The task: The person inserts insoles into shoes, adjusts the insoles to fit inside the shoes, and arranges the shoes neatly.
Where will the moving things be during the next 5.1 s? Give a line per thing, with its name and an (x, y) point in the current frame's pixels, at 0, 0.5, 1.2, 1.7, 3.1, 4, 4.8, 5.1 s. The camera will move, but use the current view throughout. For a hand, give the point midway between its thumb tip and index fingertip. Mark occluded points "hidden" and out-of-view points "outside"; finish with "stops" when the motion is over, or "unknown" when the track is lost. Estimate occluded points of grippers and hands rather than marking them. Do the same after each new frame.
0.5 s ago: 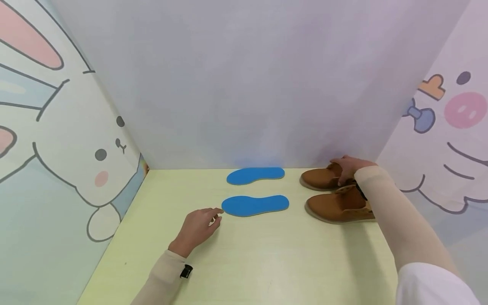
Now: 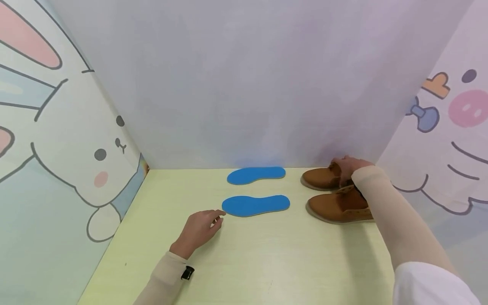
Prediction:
brown leather shoe: (333, 177) (333, 177) (321, 168) (299, 178) (259, 231) (260, 229) stops
left hand: (223, 221) (220, 221) (218, 222) (210, 219) (206, 219) (231, 221) (263, 229) (252, 228)
right hand: (339, 175) (339, 175) (324, 164) (299, 176) (259, 232) (270, 224) (277, 228) (278, 229)

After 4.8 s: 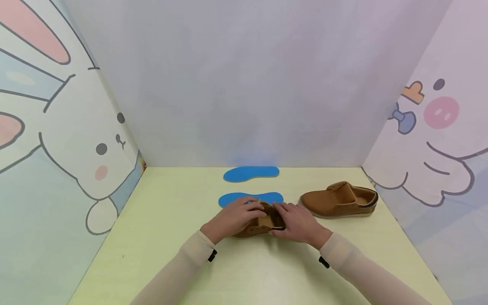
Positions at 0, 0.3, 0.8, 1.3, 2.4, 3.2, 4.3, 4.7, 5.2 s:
left hand: (259, 221) (249, 220) (235, 222) (231, 225) (257, 227) (264, 227) unknown
right hand: (272, 220) (272, 221) (275, 220) (274, 220) (277, 223) (273, 212) (271, 205) (268, 183) (264, 177)

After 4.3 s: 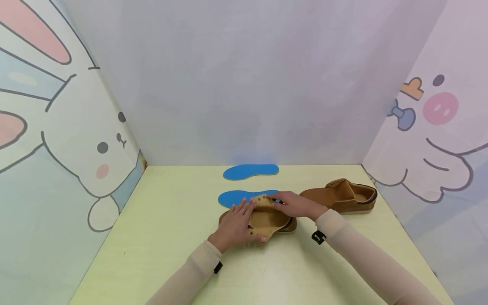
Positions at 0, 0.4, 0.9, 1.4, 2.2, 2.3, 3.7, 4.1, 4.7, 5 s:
blue insole: (251, 170) (251, 170) (251, 170) (259, 173) (269, 177) (269, 177) (277, 174) (284, 179) (284, 203) (279, 206)
right hand: (269, 202) (267, 181) (263, 174) (274, 181) (275, 183) (276, 182) (289, 177) (304, 182) (305, 203) (299, 204)

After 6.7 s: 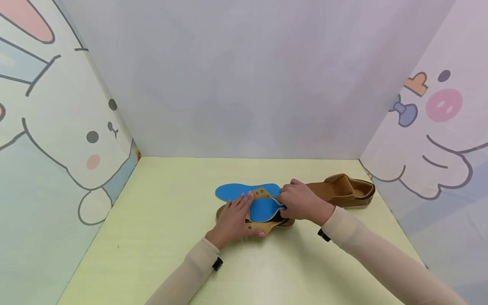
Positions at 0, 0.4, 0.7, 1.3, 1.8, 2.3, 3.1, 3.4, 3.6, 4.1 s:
blue insole: (268, 208) (267, 209) (262, 210) (257, 211) stops
right hand: (285, 212) (280, 215) (273, 214) (266, 213) (265, 214) (260, 213) stops

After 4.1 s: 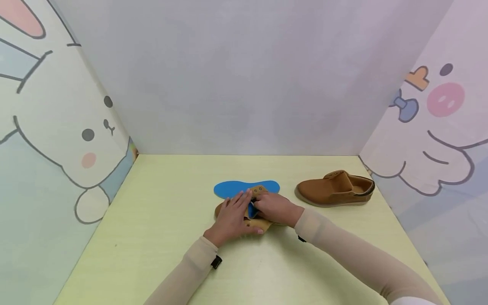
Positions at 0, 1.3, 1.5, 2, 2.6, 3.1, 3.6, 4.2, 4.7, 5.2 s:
right hand: (256, 213) (263, 218) (264, 220) (262, 219) (266, 217) (277, 215) (273, 214) (275, 218) (271, 222) (276, 218)

